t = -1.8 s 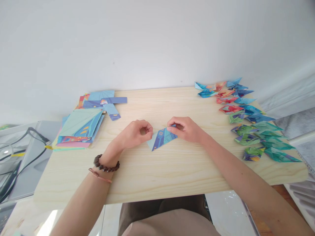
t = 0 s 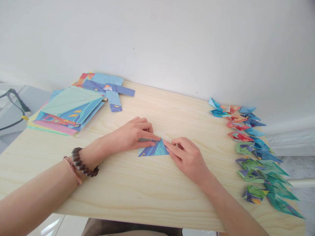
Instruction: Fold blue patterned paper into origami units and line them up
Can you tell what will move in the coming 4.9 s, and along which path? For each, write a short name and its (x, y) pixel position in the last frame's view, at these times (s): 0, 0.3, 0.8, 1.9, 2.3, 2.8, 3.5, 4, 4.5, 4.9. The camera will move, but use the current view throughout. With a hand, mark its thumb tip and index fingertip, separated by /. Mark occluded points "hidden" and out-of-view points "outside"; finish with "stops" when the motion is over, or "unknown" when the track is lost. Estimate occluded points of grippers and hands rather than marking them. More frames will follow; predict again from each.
left hand: (153, 145)/(161, 141) (153, 145)/(160, 141) (153, 146)/(160, 141) (153, 146)/(161, 141) (153, 145)/(161, 141) (153, 144)/(160, 141) (158, 149)/(158, 142) stops
right hand: (172, 151)/(164, 143) (173, 154)/(161, 145) (173, 153)/(161, 146) (171, 154)/(161, 147) (171, 155)/(161, 147) (172, 157)/(160, 148) (168, 141)/(168, 140) (170, 143)/(167, 140) (176, 149)/(170, 144) (179, 148)/(174, 142)

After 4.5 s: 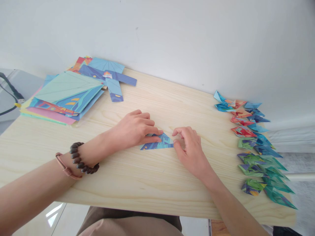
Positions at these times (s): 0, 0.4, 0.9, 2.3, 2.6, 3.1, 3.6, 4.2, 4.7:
blue patterned origami paper: (160, 141) (160, 141) (153, 142) (154, 147) (155, 148) (155, 142) (155, 128) (159, 127) (160, 126)
left hand: (160, 140)/(161, 134) (160, 140)/(159, 134) (161, 135)/(159, 131) (155, 136)/(154, 135) (158, 134)/(154, 136) (153, 128)/(149, 130) (149, 124)/(148, 123) (155, 137)/(155, 134) (156, 139)/(157, 135)
right hand: (179, 142)/(173, 137) (182, 141)/(177, 135) (165, 136)/(168, 134) (169, 139)/(168, 140) (167, 134)/(165, 133) (167, 138)/(165, 127) (160, 143)/(158, 143) (168, 142)/(164, 136) (166, 135)/(170, 137)

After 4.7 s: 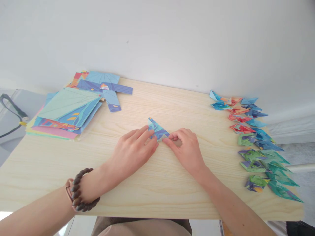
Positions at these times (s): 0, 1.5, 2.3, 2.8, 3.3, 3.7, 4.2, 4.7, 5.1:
left hand: (155, 145)/(156, 140) (149, 150)/(159, 140) (151, 149)/(161, 139) (150, 149)/(161, 139) (151, 148)/(160, 139) (150, 149)/(163, 139) (150, 148)/(161, 139) (152, 146)/(158, 139) (153, 144)/(155, 141)
right hand: (165, 140)/(170, 141) (171, 134)/(174, 138) (168, 136)/(174, 137) (173, 135)/(173, 136) (172, 136)/(173, 135) (172, 133)/(173, 136) (172, 133)/(173, 136) (172, 137)/(171, 137) (172, 138)/(172, 140)

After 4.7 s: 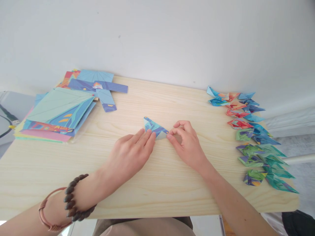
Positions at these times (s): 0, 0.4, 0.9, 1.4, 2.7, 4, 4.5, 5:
blue patterned origami paper: (157, 129) (157, 131) (157, 131) (156, 131) (156, 131) (158, 133) (159, 133) (160, 136)
left hand: (150, 145)/(155, 138) (151, 143)/(153, 140) (150, 142)/(157, 139) (148, 146)/(161, 138) (148, 149)/(163, 139) (146, 149)/(157, 144) (152, 138)/(155, 127) (155, 138)/(157, 131)
right hand: (170, 136)/(169, 135) (170, 136)/(170, 138) (169, 134)/(171, 138) (169, 134)/(171, 137) (173, 134)/(172, 133) (179, 135)/(174, 132) (169, 136)/(167, 127) (167, 139)/(165, 130)

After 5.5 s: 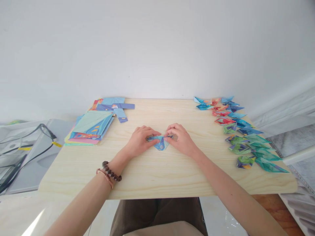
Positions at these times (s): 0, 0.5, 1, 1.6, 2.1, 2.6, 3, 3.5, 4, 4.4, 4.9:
blue patterned origami paper: (160, 142) (160, 142) (160, 145) (160, 145) (159, 143) (159, 144) (159, 144) (159, 145) (158, 145) (157, 144) (156, 135)
left hand: (159, 140)/(161, 136) (160, 141)/(161, 136) (160, 142)/(156, 139) (158, 142)/(159, 140) (150, 141)/(157, 138) (147, 144)/(154, 140) (147, 147)/(155, 142) (147, 149)/(157, 142) (144, 151)/(149, 141) (145, 141)/(145, 142) (153, 134)/(153, 130)
right hand: (166, 138)/(165, 137) (166, 138)/(167, 137) (163, 139)/(164, 139) (167, 142)/(165, 141) (170, 139)/(163, 138) (169, 144)/(163, 140) (172, 144)/(164, 140) (171, 150)/(162, 141) (173, 150)/(166, 142) (170, 149)/(162, 140) (167, 136)/(159, 132)

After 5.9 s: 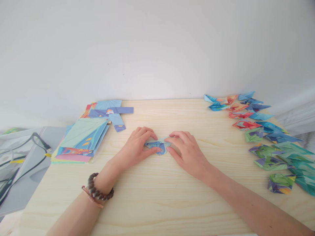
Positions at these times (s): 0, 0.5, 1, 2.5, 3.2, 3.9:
blue patterned origami paper: (160, 146) (161, 148) (161, 150) (163, 148) (165, 139) (166, 139)
left hand: (160, 149)/(157, 141) (159, 150)/(157, 142) (160, 150)/(157, 143) (160, 149)/(161, 146) (155, 148)/(162, 146) (155, 144)/(154, 145)
right hand: (170, 148)/(166, 141) (171, 147)/(168, 145) (170, 150)/(171, 147) (171, 151)/(171, 136) (176, 145)/(172, 146) (178, 141)/(177, 143)

